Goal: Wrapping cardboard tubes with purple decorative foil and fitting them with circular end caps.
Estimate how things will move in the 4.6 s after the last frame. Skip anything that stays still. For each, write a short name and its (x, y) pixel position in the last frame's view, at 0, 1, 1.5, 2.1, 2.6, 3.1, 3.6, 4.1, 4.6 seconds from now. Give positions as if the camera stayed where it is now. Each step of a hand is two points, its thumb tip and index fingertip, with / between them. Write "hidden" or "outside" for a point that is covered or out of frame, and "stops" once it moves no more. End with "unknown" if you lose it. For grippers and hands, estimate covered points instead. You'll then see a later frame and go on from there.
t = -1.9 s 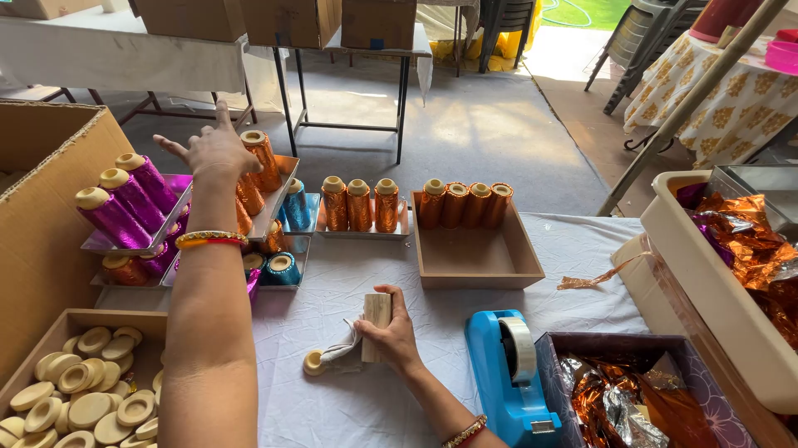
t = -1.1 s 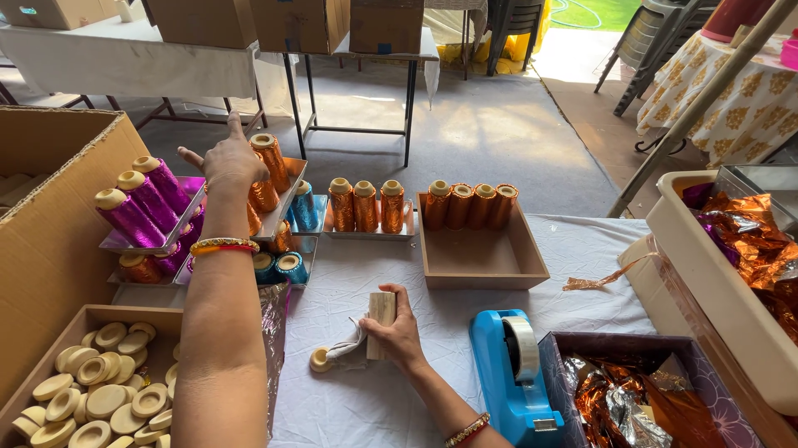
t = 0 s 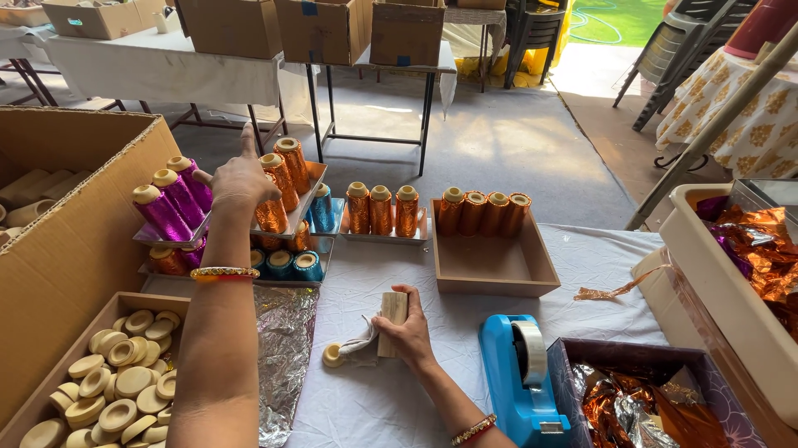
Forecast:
small white cloth: (360, 347) (360, 347) (360, 347) (380, 333) (380, 299) (380, 301) (381, 302) (376, 306) (369, 312)
left hand: (274, 196)/(241, 124) (286, 172)/(243, 113) (293, 170)/(242, 110) (370, 341)/(372, 324) (392, 308)/(377, 308) (399, 348)/(394, 285) (397, 350)/(388, 291) (400, 349)/(395, 313) (379, 305)/(377, 305)
right hand: (374, 319)/(392, 290) (374, 317)/(392, 288) (375, 317)/(393, 288) (393, 303)/(408, 286) (407, 297)/(401, 298) (411, 293)/(400, 294) (402, 301)/(393, 303) (365, 340)/(387, 284) (379, 330)/(386, 286)

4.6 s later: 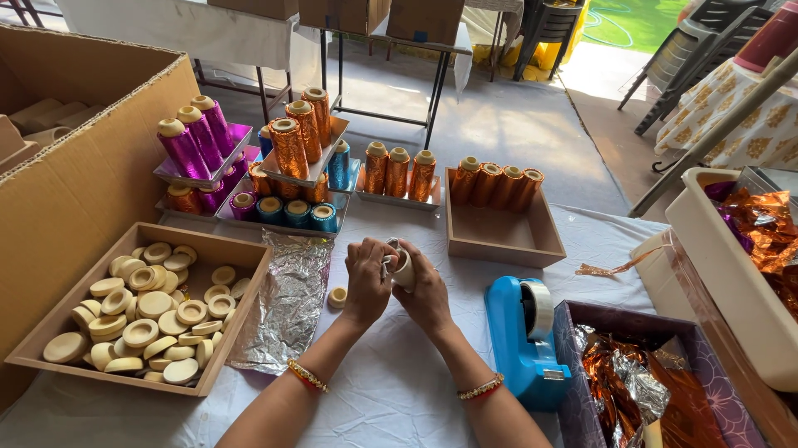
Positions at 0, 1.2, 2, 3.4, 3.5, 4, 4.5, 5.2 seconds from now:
cardboard tube: (403, 269) (367, 285) (369, 275) (395, 267) (423, 255) (431, 257) stops
small white cloth: (389, 259) (350, 247) (347, 245) (349, 244) (340, 242) (367, 247) (368, 295) (377, 259)
round wooden end cap: (338, 297) (338, 297) (338, 297) (338, 297) (338, 297) (344, 294) (351, 291) (362, 278)
left hand: (396, 257)/(394, 257) (346, 237)/(356, 231) (347, 240)/(361, 233) (329, 227)/(338, 219) (310, 229)/(318, 217) (333, 229)/(348, 217) (353, 294)/(352, 274) (370, 253)/(390, 248)
right hand: (392, 283)/(403, 241) (359, 302)/(366, 259) (357, 296)/(369, 261) (387, 295)/(393, 257) (402, 272)/(425, 242) (379, 282)/(412, 236) (369, 306)/(363, 286) (378, 279)/(376, 253)

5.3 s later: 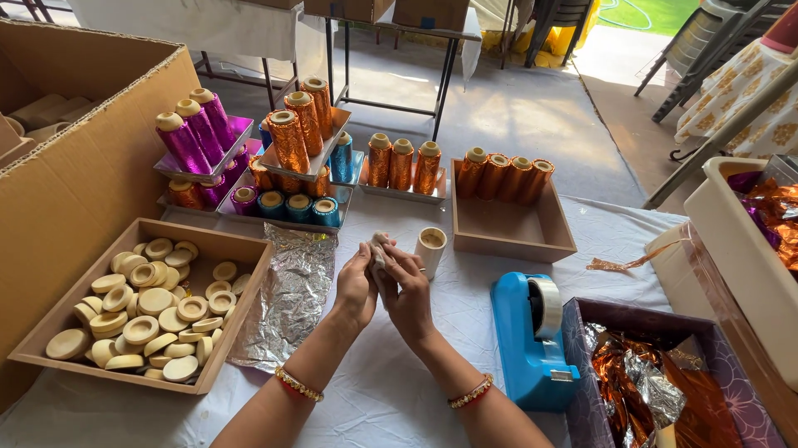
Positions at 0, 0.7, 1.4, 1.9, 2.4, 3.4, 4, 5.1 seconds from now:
small white cloth: (380, 259) (369, 265) (376, 267) (364, 278) (377, 257) (372, 277) (365, 258) (381, 274)
round wooden end cap: (363, 273) (376, 257) (362, 263) (352, 267) (354, 265) (357, 262) hidden (370, 261)
left hand: (360, 245)/(387, 238) (348, 238)/(384, 235) (366, 244)/(405, 249) (349, 254)/(352, 217) (359, 244)/(400, 248) (344, 239)/(352, 210) (357, 243)/(379, 224) (366, 258)/(368, 216)
right hand: (378, 272)/(376, 250) (370, 287)/(361, 268) (380, 281)/(375, 260) (365, 294)/(359, 273) (378, 277)/(370, 259) (372, 288)/(368, 264) (377, 281)/(364, 263) (390, 279)/(374, 264)

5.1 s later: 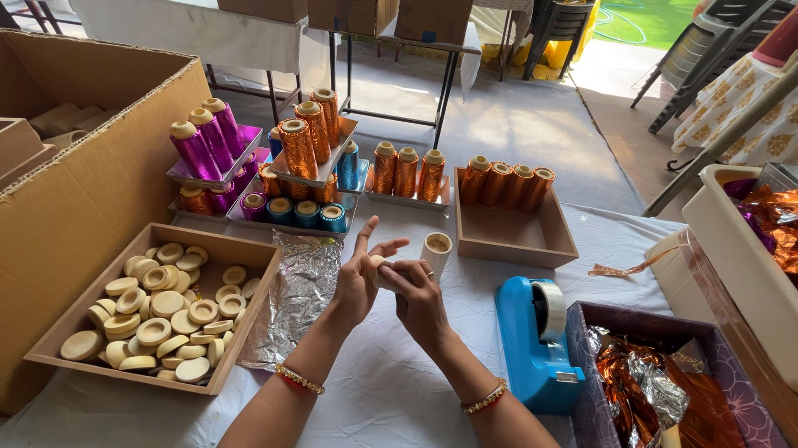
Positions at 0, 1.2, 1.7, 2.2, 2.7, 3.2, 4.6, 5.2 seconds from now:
small white cloth: (385, 276) (375, 280) (387, 292) (385, 278) (391, 281) (404, 273) (400, 267) (399, 266)
left hand: (371, 261)/(371, 220) (362, 244)/(346, 218) (372, 259)/(364, 220) (375, 250)/(393, 237) (364, 255)/(366, 232) (395, 255)/(395, 244) (392, 261)/(393, 258) (392, 261)/(388, 252)
right hand: (394, 282)/(379, 266) (386, 288)/(373, 274) (382, 292)/(377, 277) (397, 286)/(379, 268) (392, 275)/(389, 254) (403, 273)/(399, 247) (402, 275)/(395, 254) (400, 273)/(396, 256)

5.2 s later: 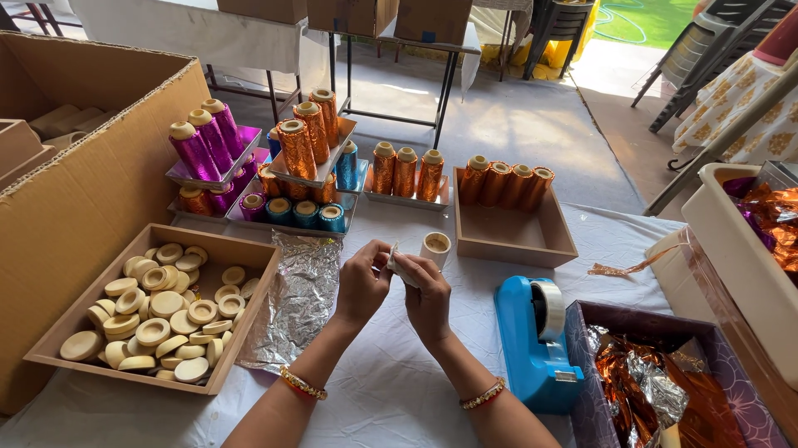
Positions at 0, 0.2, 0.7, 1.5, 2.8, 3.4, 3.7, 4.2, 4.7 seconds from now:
small white cloth: (399, 264) (399, 265) (399, 266) (401, 265) (397, 273) (423, 287) (458, 264) (466, 284) (466, 284)
purple and silver foil sheet: (294, 299) (294, 299) (294, 299) (294, 299) (294, 299) (294, 299) (294, 299) (295, 296) (318, 297)
left hand: (392, 260)/(389, 251) (393, 262)/(391, 252) (393, 261)/(391, 256) (397, 263)/(395, 258) (391, 264)/(391, 259) (376, 269)/(370, 266) (368, 265)/(365, 257) (332, 267)/(335, 243) (345, 259)/(350, 238)
right hand: (400, 271)/(396, 254) (400, 272)/(394, 251) (402, 276)/(394, 251) (403, 271)/(398, 251) (395, 277)/(391, 253) (406, 271)/(416, 271) (457, 262)/(457, 240) (428, 272)/(459, 228) (417, 276)/(436, 249)

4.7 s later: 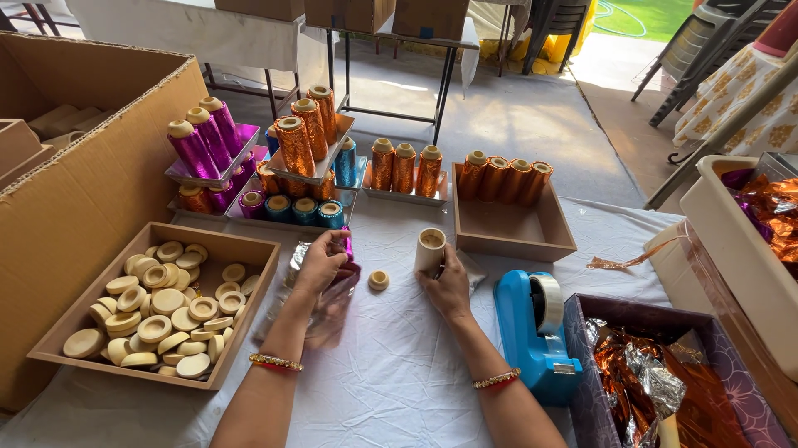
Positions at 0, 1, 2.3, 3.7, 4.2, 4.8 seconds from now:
cardboard tube: (429, 253) (418, 247) (371, 330) (380, 323) (372, 322) (370, 319)
purple and silver foil sheet: (318, 292) (335, 301) (349, 295) (356, 290) (354, 293) (347, 289)
left hand: (344, 255)/(350, 235) (348, 332)/(366, 274) (373, 315)/(377, 285) (369, 340)/(365, 311) (368, 334)/(368, 312) (378, 336)/(376, 299)
right hand: (416, 271)/(435, 244) (404, 269)/(421, 236) (395, 344)/(372, 310) (396, 338)/(386, 307) (391, 340)/(388, 321) (392, 332)/(381, 308)

